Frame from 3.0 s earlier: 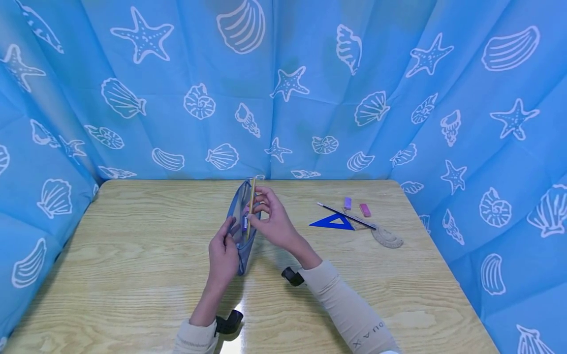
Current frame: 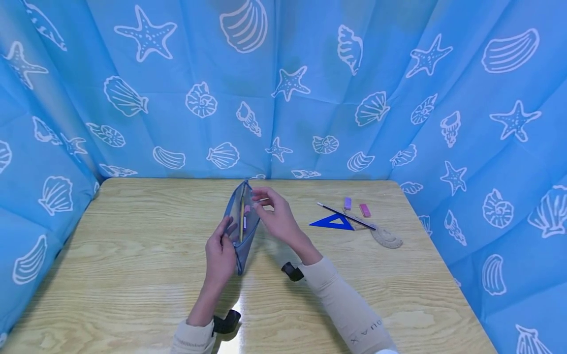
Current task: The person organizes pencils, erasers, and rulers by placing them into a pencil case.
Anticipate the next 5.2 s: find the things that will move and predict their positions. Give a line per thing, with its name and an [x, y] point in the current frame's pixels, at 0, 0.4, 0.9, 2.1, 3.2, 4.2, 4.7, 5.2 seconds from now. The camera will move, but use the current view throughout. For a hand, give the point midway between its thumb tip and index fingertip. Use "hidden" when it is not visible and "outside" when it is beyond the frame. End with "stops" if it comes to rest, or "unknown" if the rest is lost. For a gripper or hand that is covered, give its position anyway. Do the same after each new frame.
dark blue pencil with white tip: [346, 216] [346, 216] [346, 216] [346, 216] [339, 215] [341, 226] [334, 225] [329, 226]
right hand: [259, 197] [272, 204] [288, 225] [343, 213] [342, 213] [335, 213] [330, 215] [326, 211]

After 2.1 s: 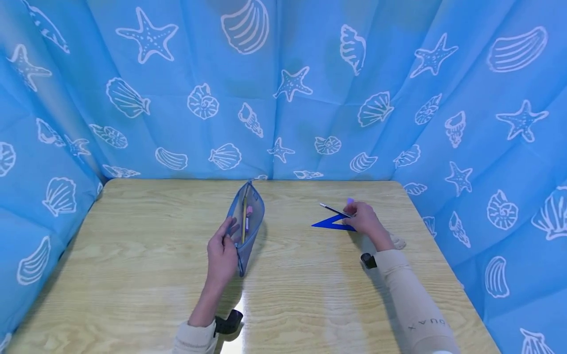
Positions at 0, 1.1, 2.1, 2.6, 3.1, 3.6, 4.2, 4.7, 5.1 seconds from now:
dark blue pencil with white tip: [338, 212] [341, 218] [342, 230] [335, 229] [330, 230] [323, 230] [301, 238] [290, 241] [283, 239]
right hand: [346, 214] [345, 215] [338, 214] [332, 216] [328, 213] [323, 215] [310, 215] [298, 218] [291, 216]

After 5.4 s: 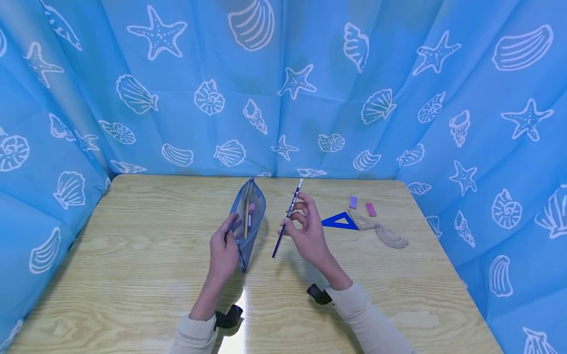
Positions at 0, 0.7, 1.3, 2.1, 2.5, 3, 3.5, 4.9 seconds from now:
dark blue pencil with white tip: [287, 218] [284, 199] [274, 194] [257, 201] [252, 206] [251, 209] [249, 212] [249, 218]
right hand: [293, 206] [292, 187] [282, 182] [264, 191] [255, 197] [253, 200] [253, 199] [283, 204]

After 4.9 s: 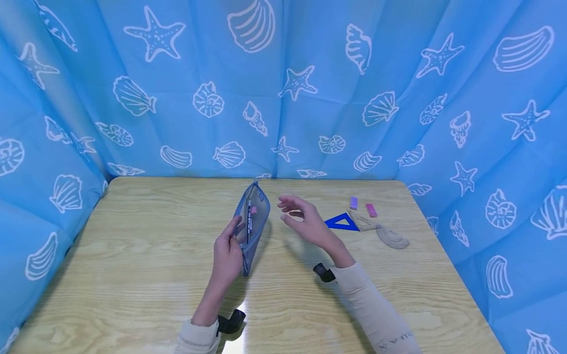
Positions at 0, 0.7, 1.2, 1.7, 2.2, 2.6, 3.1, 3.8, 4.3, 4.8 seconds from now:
right hand: [284, 206] [322, 223] [337, 220] [341, 225] stops

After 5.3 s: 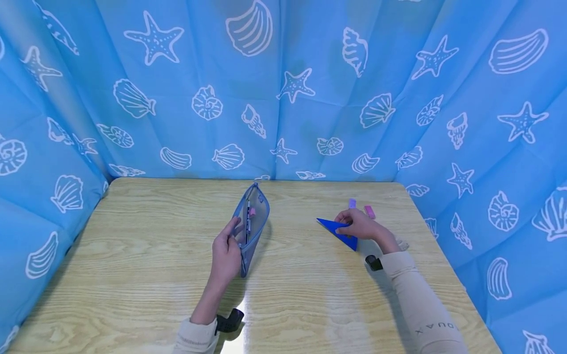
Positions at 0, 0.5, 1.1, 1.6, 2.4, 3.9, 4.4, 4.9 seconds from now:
blue triangle ruler: [339, 231] [336, 227] [332, 227] [329, 226] [316, 223] [269, 209] [259, 207] [259, 210]
right hand: [338, 227] [336, 220] [332, 218] [329, 216] [317, 214] [273, 199] [264, 198] [265, 200]

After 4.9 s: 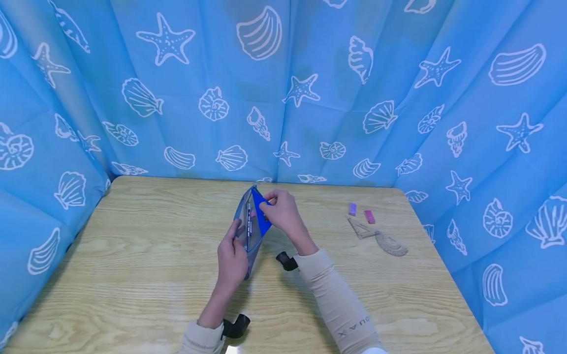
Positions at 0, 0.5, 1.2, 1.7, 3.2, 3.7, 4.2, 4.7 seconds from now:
right hand: [268, 201] [265, 202] [258, 204] [267, 207] [355, 224] [363, 217] [359, 206] [356, 206]

